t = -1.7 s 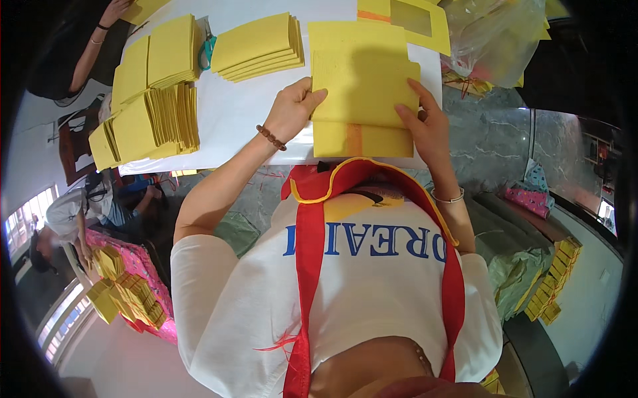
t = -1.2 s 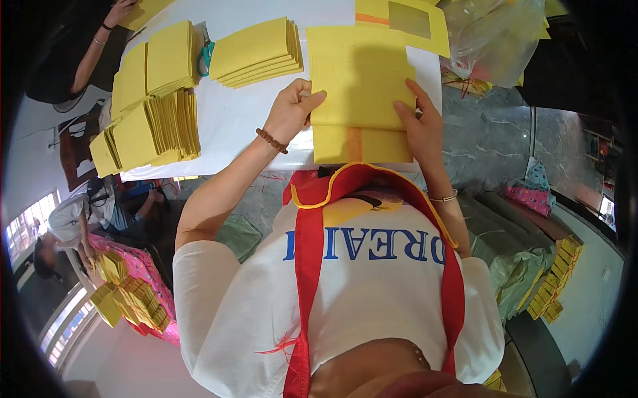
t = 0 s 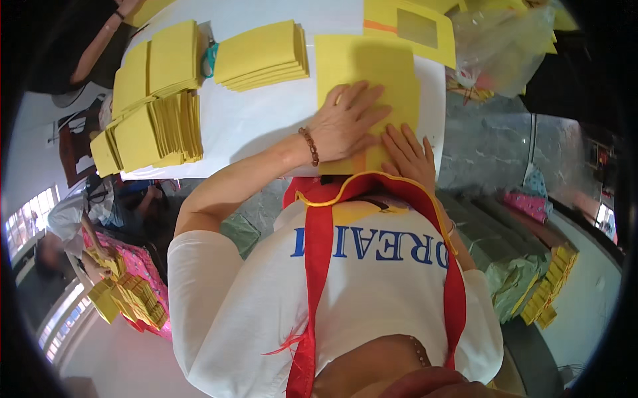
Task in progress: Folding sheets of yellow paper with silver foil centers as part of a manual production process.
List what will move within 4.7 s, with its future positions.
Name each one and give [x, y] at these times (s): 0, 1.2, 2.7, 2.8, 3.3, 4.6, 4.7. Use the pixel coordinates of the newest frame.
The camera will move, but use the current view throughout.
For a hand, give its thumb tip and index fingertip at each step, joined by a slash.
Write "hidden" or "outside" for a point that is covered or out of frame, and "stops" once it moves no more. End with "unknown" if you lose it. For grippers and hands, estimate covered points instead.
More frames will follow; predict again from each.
yellow foil paper bundle: [371, 101] [269, 43] [254, 48] stops
left hand: [376, 137]/[386, 106] [262, 69]/[268, 48] [335, 167]/[344, 144] [337, 163]/[343, 147] [337, 146]/[335, 141] [335, 146]/[334, 147] [336, 145]/[334, 146]
right hand: [382, 166]/[383, 137] [454, 132]/[436, 119] [419, 129]/[413, 119] [423, 129]/[413, 120] [426, 128]/[412, 119] [433, 127]/[414, 120] [433, 129]/[415, 120]

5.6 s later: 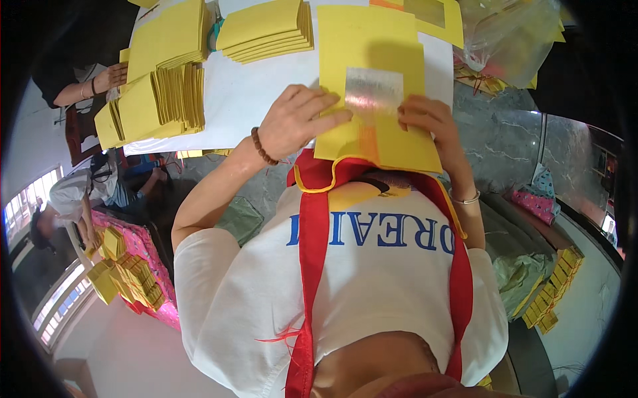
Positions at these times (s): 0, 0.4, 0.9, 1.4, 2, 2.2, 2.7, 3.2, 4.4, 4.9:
yellow foil paper bundle: [374, 104] [379, 74] [371, 71] [376, 71] [377, 71] [378, 77] [357, 41] [266, 21] hidden hidden
stack of folded yellow papers: [265, 33] [265, 33] [265, 33] [265, 33] [265, 33] [265, 33] [265, 33] [265, 33] [273, 29] outside
left hand: [324, 124]/[346, 111] [336, 76]/[332, 80] [337, 70]/[331, 71] [387, 93]/[392, 61] [381, 98]/[388, 66] [381, 111]/[392, 78] [333, 58]/[361, 32] [258, 47]/[273, 26] [250, 28]/[257, 28] outside
right hand: [410, 128]/[411, 109] [409, 95]/[412, 74] [406, 87]/[413, 69] [404, 86]/[412, 68] [391, 132]/[393, 108] [395, 128]/[395, 104] [457, 88]/[441, 74] [298, 25]/[302, 15] [299, 28]/[304, 12] outside

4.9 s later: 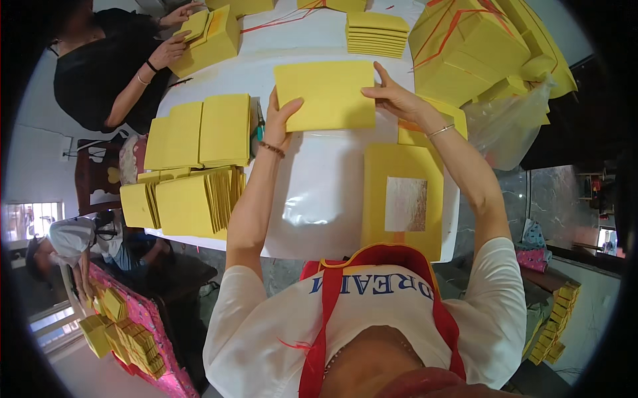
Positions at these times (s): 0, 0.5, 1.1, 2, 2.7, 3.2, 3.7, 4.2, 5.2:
stack of folded yellow papers: [325, 96] [343, 107] [346, 92] [350, 92] stops
left hand: [298, 101]/[287, 84] [330, 130]/[299, 87] [327, 94]/[285, 81] [320, 75]/[314, 85] [333, 100]/[334, 83] [329, 94]/[335, 83] [328, 95]/[336, 83] [332, 106]/[337, 82] [331, 110]/[334, 88]
right hand: [361, 93]/[375, 71] [366, 121]/[367, 81] [366, 80]/[357, 91] [367, 76]/[361, 90] [366, 76]/[364, 89] [363, 72]/[374, 86] stops

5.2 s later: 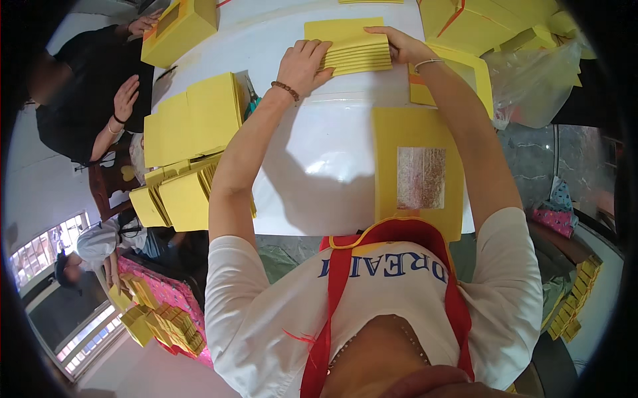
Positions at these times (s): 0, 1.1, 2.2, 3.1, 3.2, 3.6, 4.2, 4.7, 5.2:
stack of folded yellow papers: [349, 48] [349, 47] [376, 18] [376, 17] [370, 17] [377, 18] [377, 18] hidden hidden
stack of flat yellow sheets with silver foil: [420, 175] [420, 175] [420, 175] [420, 175] [420, 175] [420, 175] [420, 180] [426, 243] [426, 243]
yellow foil paper bundle: hidden hidden hidden hidden hidden [416, 168] [408, 159] [408, 158] [418, 173]
left hand: [330, 69]/[330, 45] [332, 76]/[331, 44] [351, 16]/[321, 17] [339, 5]/[322, 14] [325, 8]/[312, 17] [324, 91]/[330, 84] [354, 151]/[370, 135] [354, 154]/[363, 138] [400, 236]/[414, 213]
right hand: [363, 24]/[373, 39] [362, 24]/[371, 39] [401, 1]/[392, 8] [409, 5]/[406, 9] [410, 10]/[412, 11] [478, 99]/[467, 83] [456, 161]/[443, 138] [469, 166]/[457, 144] [458, 195]/[448, 191]

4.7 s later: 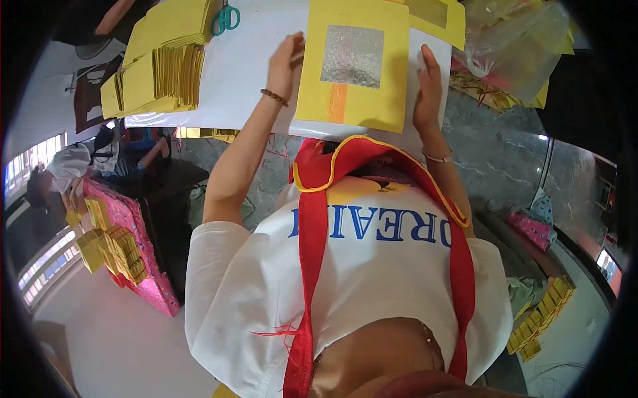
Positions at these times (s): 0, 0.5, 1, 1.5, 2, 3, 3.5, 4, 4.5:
yellow foil paper bundle: [353, 58] [356, 61] [354, 64] [355, 58] [358, 58] [357, 59] [359, 58] [356, 82] [365, 70]
left hand: [292, 40]/[308, 34] [324, 121]/[341, 93] [326, 112]/[325, 104] [323, 94]/[321, 92] [321, 93]/[321, 93] [324, 112]/[340, 98] [323, 103]/[330, 73] [303, 95]/[324, 81] [317, 66]/[318, 62]
right hand: [422, 71]/[412, 53] [403, 92]/[392, 89] [406, 86]/[392, 86] [399, 110]/[392, 87] [394, 109]/[394, 86] [401, 94]/[400, 76] [394, 96]/[395, 83] [395, 109]/[391, 89] [390, 90]/[393, 72]

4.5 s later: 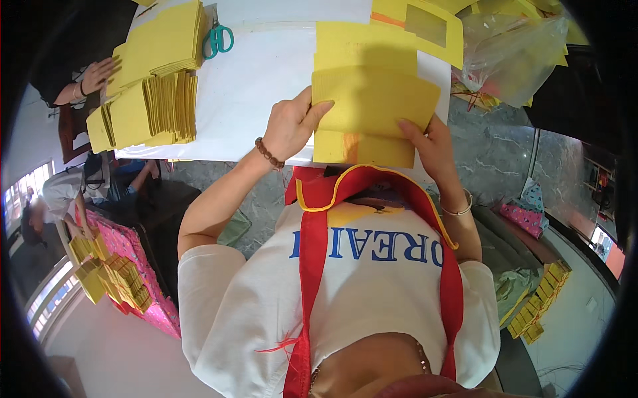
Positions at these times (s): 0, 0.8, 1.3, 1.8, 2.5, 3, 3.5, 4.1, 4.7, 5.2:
yellow foil paper bundle: [373, 101] [364, 90] [366, 92] [366, 91] [363, 91] outside outside stops
left hand: [329, 102]/[326, 95] [331, 86]/[326, 96] [379, 115]/[388, 85] [375, 118]/[383, 87] [360, 130]/[374, 101] outside outside outside stops
right hand: [400, 123]/[400, 103] [401, 108]/[405, 88] [399, 108]/[405, 88] [393, 128]/[404, 102] [408, 137]/[397, 116] [436, 119]/[432, 102] [412, 122]/[413, 108] [403, 120]/[404, 111] stops

